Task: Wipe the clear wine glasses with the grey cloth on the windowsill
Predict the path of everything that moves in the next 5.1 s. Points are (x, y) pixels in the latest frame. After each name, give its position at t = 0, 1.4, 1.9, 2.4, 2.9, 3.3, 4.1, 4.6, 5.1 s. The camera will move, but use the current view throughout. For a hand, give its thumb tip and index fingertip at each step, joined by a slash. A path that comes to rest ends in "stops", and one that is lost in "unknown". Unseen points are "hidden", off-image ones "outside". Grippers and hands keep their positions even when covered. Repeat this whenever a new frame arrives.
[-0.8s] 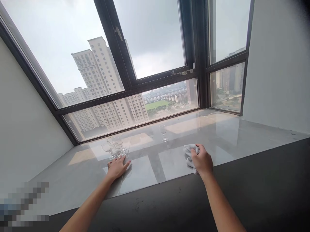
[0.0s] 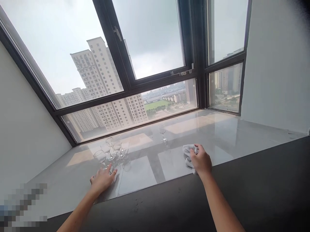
clear wine glass: (163, 133) (142, 147) (119, 155) (117, 154) (166, 138) (164, 138) (175, 146) (176, 150) (175, 149)
left hand: (115, 169)/(111, 166) (149, 163)/(149, 157) (126, 166)/(127, 165) (126, 164)/(127, 163) (166, 149)/(168, 152) (164, 147)/(166, 151) (167, 150)/(164, 154) (169, 153)/(170, 151) (167, 152)/(170, 150)
right hand: (192, 149)/(193, 146) (193, 149)/(193, 146) (193, 149)/(193, 146) (193, 149)/(193, 146) (193, 148)/(193, 144) (194, 148)/(193, 144) (189, 147)/(188, 140) (189, 145)/(182, 140) (186, 145)/(183, 137)

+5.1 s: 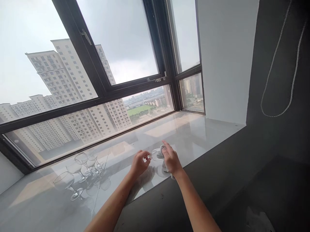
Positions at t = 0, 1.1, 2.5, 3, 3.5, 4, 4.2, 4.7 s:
clear wine glass: (155, 155) (154, 156) (154, 152) (154, 151) (156, 156) (154, 153) (151, 149) (137, 146)
left hand: (148, 158)/(150, 156) (150, 158)/(152, 158) (149, 156)/(151, 157) (150, 156)/(151, 157) (152, 158)/(154, 159) (149, 156)/(153, 155) (148, 154)/(149, 155) (143, 149)/(142, 147)
right hand: (164, 149)/(162, 140) (159, 152)/(162, 139) (163, 149)/(165, 145) (163, 149)/(167, 141) (161, 152)/(158, 141) (163, 154)/(161, 140) (167, 151)/(169, 138) (168, 155)/(170, 141)

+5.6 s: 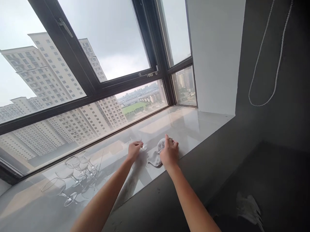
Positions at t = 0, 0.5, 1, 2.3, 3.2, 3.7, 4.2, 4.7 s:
grey cloth: (158, 153) (156, 154) (154, 158) (156, 147) (150, 148) (145, 152) (148, 150) (145, 152)
clear wine glass: (137, 141) (141, 135) stops
clear wine glass: (58, 189) (58, 189) (58, 189) (140, 153) (141, 153) (139, 155) stops
left hand: (143, 144)/(143, 146) (145, 137)/(142, 137) (97, 177)/(95, 177) (133, 159)/(135, 161) (134, 159)/(136, 161) (134, 160)/(136, 160) (137, 161)/(139, 163) (136, 160)/(139, 158)
right hand: (167, 149)/(166, 136) (161, 150)/(165, 134) (159, 154)/(161, 140) (155, 147)/(164, 136) (151, 150)/(158, 138) (144, 155)/(148, 141) (145, 152)/(152, 139) (146, 155)/(146, 143)

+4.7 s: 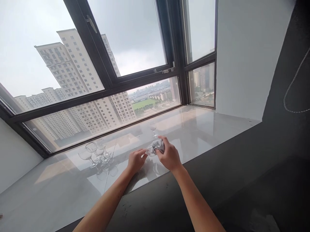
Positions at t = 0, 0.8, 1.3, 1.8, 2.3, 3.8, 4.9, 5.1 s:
grey cloth: (157, 146) (157, 148) (157, 145) (156, 146) (163, 143) (160, 149) (154, 150) (155, 150)
clear wine glass: (152, 150) (152, 150) (152, 148) (152, 149) (132, 146) (157, 133) stops
left hand: (146, 153)/(150, 152) (146, 152)/(150, 151) (147, 152)/(150, 151) (147, 152)/(149, 153) (142, 146)/(143, 147) unknown
right hand: (158, 149)/(158, 138) (161, 153)/(158, 137) (161, 150)/(161, 134) (161, 146)/(160, 137) (167, 144)/(170, 135) (161, 158)/(164, 127) (159, 150)/(160, 132) (159, 149)/(161, 132)

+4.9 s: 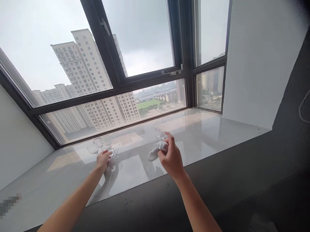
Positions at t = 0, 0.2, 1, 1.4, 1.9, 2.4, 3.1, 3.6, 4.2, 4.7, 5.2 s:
grey cloth: (158, 150) (158, 150) (162, 148) (165, 144) (168, 146) (154, 149) (155, 148) (154, 149) (155, 149) (155, 150) (159, 147)
clear wine glass: (107, 148) (107, 150) (142, 146) (145, 145) (151, 150) (150, 151) (151, 151) (151, 152) (151, 151) (151, 152) (148, 148)
left hand: (112, 152)/(109, 152) (114, 151)/(110, 151) (142, 147)/(143, 148) (144, 149)/(144, 150) (148, 152)/(147, 155) stops
right hand: (162, 150)/(165, 133) (163, 150)/(165, 133) (166, 147)/(168, 132) (170, 142)/(177, 132) (172, 140)/(179, 135) (157, 153)/(154, 140) (159, 150)/(159, 137) (158, 151)/(156, 139) (158, 150)/(157, 137) (156, 155)/(155, 138) (163, 146)/(164, 135)

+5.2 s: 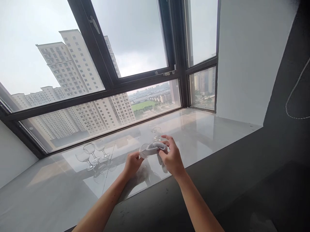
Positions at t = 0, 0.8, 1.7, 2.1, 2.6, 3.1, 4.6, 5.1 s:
grey cloth: (156, 151) (157, 152) (185, 144) (181, 144) (184, 147) (182, 146) (179, 147) hidden
clear wine glass: (145, 151) (128, 147) (158, 144) stops
left hand: (145, 155)/(143, 160) (139, 148)/(142, 149) (164, 146)/(163, 149) (164, 148)/(164, 148) (162, 148)/(165, 149) (161, 147)/(163, 149) (155, 148)/(156, 149) (93, 164)/(83, 166)
right hand: (161, 149)/(161, 137) (161, 153)/(160, 142) (191, 144)/(194, 134) (188, 144)/(190, 134) (191, 146)/(193, 136) (189, 146)/(191, 136) (186, 146)/(188, 137) unknown

